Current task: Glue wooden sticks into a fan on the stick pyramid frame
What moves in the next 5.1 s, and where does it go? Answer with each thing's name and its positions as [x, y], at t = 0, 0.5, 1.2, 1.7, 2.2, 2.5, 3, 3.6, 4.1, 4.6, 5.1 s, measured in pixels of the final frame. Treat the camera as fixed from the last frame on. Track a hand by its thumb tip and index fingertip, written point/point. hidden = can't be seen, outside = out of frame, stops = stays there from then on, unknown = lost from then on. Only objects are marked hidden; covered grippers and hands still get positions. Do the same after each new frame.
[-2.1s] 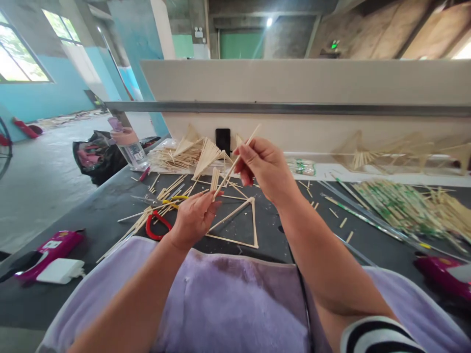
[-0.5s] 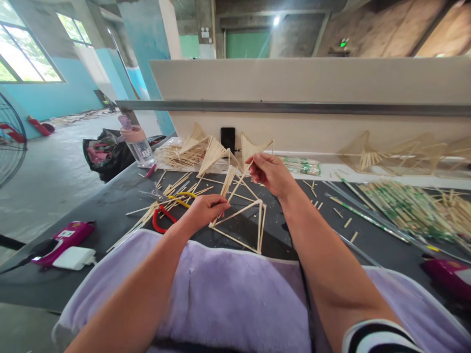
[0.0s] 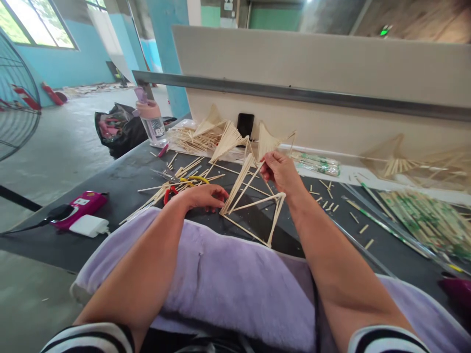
left hand: [224, 207]/[229, 200] [221, 214]/[227, 208] [224, 212]/[223, 211] [226, 213]/[224, 209] [224, 203]/[225, 201] stops

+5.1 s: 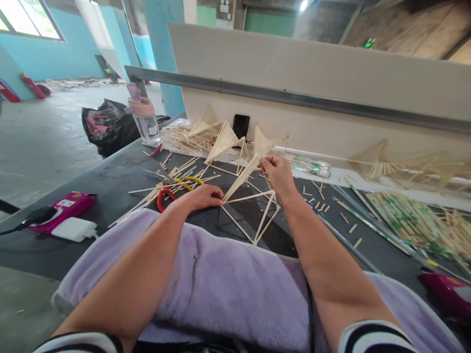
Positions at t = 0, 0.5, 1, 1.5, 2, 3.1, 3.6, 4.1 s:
thin wooden stick: [242, 181] [244, 181] [244, 182] [245, 181] [244, 174] [242, 171] [249, 177] [251, 179]
left hand: [224, 204]/[223, 203] [218, 201]/[225, 201] [219, 202]/[225, 201] [219, 203]/[225, 202] [240, 191]/[240, 176] [232, 175]/[234, 170] [227, 187]/[224, 186] [229, 200]/[228, 195]
right hand: [261, 159]/[260, 164] [265, 158]/[264, 162] [268, 157]/[266, 161] [269, 156]/[267, 161] [253, 166]/[248, 168] [260, 174]/[253, 164] [271, 150]/[269, 158] [260, 161]/[262, 166]

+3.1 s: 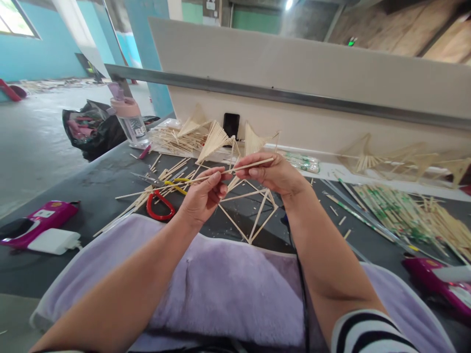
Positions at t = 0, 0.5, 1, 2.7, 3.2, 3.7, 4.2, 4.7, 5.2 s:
thin wooden stick: [232, 171] [241, 176] [242, 178] stops
left hand: [222, 176]/[224, 170] [219, 188]/[216, 187] [221, 200]/[220, 196] [224, 203]/[224, 201] stops
right hand: [249, 173]/[242, 164] [260, 148]/[259, 157] [250, 160]/[253, 165] [256, 157]/[259, 160] [257, 157]/[263, 156] [259, 156]/[261, 162] [260, 156]/[260, 165] stops

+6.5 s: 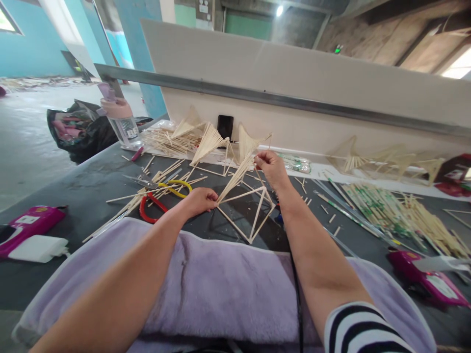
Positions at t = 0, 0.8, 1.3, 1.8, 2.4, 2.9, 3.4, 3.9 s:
thin wooden stick: [237, 182] [255, 342] outside [185, 312] outside outside [71, 231] [142, 173]
scissors with red and yellow handles: [158, 194] [158, 194] [158, 194] [158, 194] [155, 198] [163, 162] [165, 211] [169, 218]
left hand: [218, 205]/[218, 203] [218, 196]/[222, 192] outside [176, 324]/[179, 319] outside outside [58, 161]/[77, 168] [147, 162]/[151, 164]
right hand: [255, 158]/[256, 159] [356, 309]/[349, 312] outside [190, 312]/[193, 315] [171, 197]/[172, 193] [187, 158]/[187, 155] [163, 198]/[180, 177] [163, 222]/[161, 208]

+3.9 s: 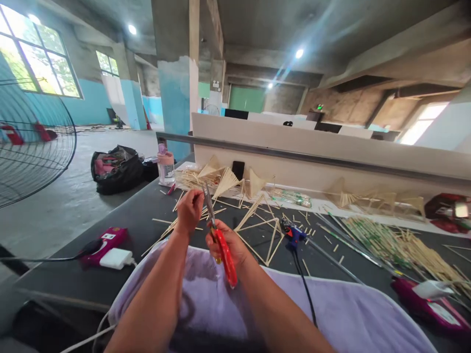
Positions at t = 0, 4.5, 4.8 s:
thin wooden stick: [197, 203] [218, 212] [217, 213]
left hand: [202, 196]/[203, 198] [216, 210]/[220, 213] [215, 211]/[220, 214]
right hand: [215, 235]/[211, 227] [223, 239]/[220, 227] [224, 242]/[221, 230]

